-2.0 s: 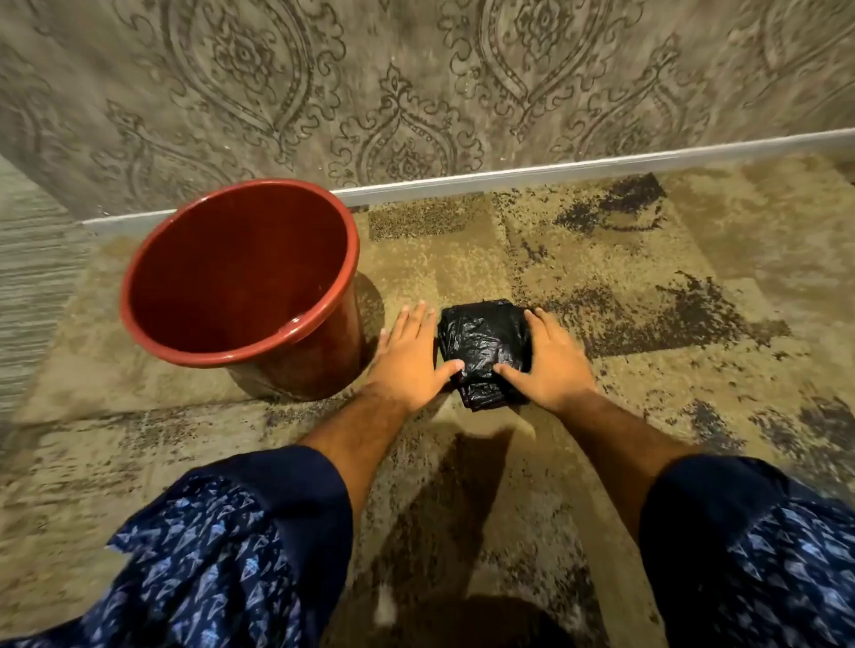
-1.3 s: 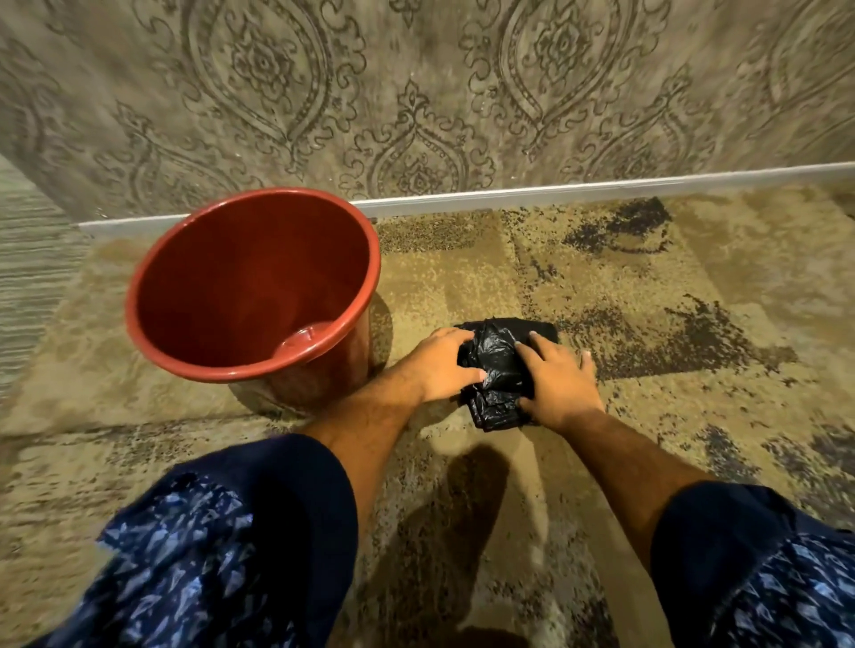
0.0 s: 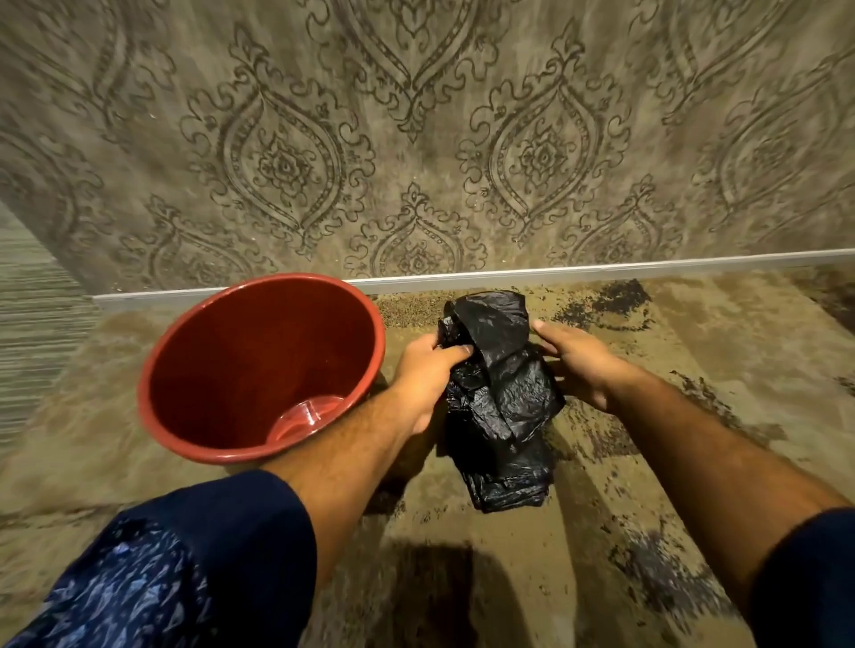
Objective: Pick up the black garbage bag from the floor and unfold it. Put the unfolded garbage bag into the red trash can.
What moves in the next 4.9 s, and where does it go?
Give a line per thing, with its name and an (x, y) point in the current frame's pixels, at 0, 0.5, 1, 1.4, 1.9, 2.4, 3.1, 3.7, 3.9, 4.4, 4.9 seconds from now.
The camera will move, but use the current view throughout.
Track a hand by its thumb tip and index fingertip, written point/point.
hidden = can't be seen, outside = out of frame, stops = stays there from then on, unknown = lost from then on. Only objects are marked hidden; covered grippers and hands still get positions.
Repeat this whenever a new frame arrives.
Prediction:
black garbage bag: (497, 367) (484, 332) (500, 304) (502, 320) (418, 252) (204, 4) (232, 184) (229, 240) (256, 293) (349, 273) (367, 250)
left hand: (469, 353)/(468, 342) (444, 306)/(436, 285) (424, 265)/(442, 249) (412, 254)/(430, 255) (311, 158)/(326, 148) outside (109, 84)/(127, 69) (152, 162)/(172, 139) (180, 279)/(206, 252) (211, 328)/(250, 316) (218, 287)/(253, 284)
right hand: (532, 325)/(523, 338) (518, 326)/(507, 321) (571, 289)/(551, 286) (559, 306)/(546, 308) (452, 203)/(452, 189) (346, 54)/outside (331, 201)/(311, 184) (344, 248)/(327, 166) (375, 305)/(359, 231) (465, 259)/(469, 196) (491, 227)/(485, 146)

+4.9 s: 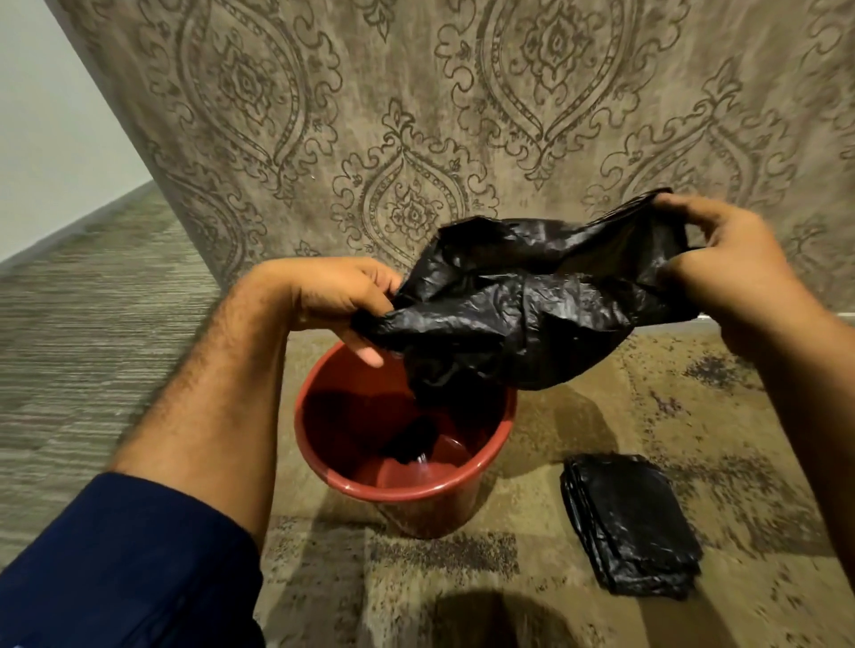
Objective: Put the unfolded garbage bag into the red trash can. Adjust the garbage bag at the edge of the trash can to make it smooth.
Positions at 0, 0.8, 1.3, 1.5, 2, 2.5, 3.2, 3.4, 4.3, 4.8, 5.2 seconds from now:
black garbage bag: (521, 305) (424, 368) (416, 363) (412, 366) (409, 385) (404, 396) (408, 417) (409, 407) stops
red plastic trash can: (407, 438) (407, 438) (407, 438) (407, 438) (407, 438) (407, 438) (407, 438) (407, 438) (407, 438) (407, 438) (419, 505)
left hand: (381, 334)/(412, 334) (339, 313)/(323, 345) (328, 312)/(313, 310) (322, 332)/(302, 322) (317, 364)/(315, 374) (303, 440)/(332, 418) (302, 489)/(309, 486) (305, 485)/(317, 472) (332, 499)/(336, 496) (285, 415)/(302, 418) (313, 417)/(325, 416)
right hand: (653, 284)/(648, 201) (506, 367)/(508, 327) (505, 347)/(480, 342) (492, 343)/(481, 346) (507, 397)/(481, 351) (506, 472)/(478, 430) (499, 483)/(494, 482) (498, 482)/(489, 469) (458, 500)/(455, 502) (518, 416)/(523, 437) (505, 390)/(505, 403)

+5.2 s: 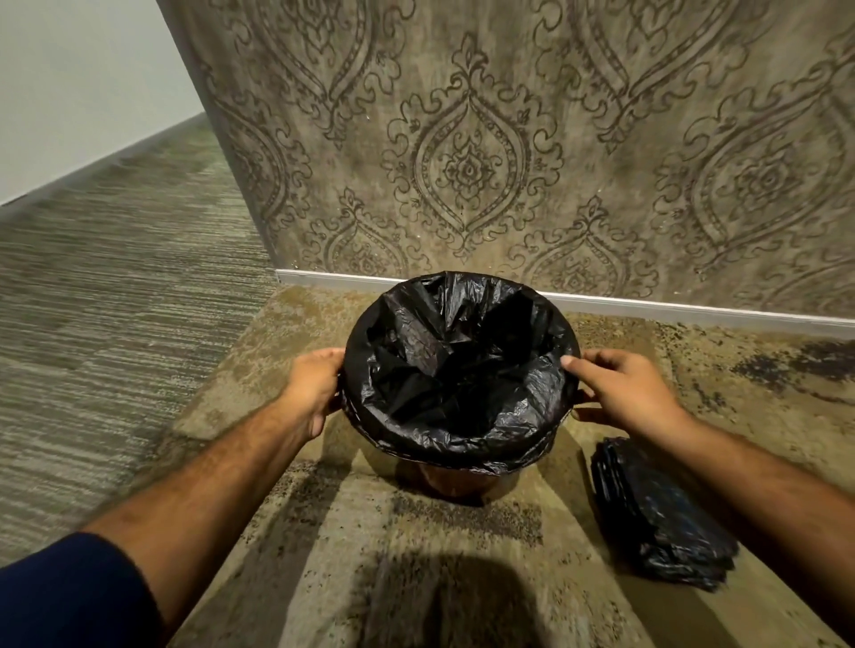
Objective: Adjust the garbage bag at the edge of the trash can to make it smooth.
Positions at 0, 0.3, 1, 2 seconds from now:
black garbage bag: (461, 369) (463, 369) (465, 367) (379, 269)
red plastic trash can: (464, 461) (462, 464) (455, 462) (374, 335)
left hand: (354, 364)/(367, 363) (356, 369)/(360, 367) (354, 425)/(365, 410) (342, 444)/(349, 433)
right hand: (563, 357)/(560, 370) (567, 357)/(577, 378) (531, 396)/(538, 366) (431, 286)/(433, 277)

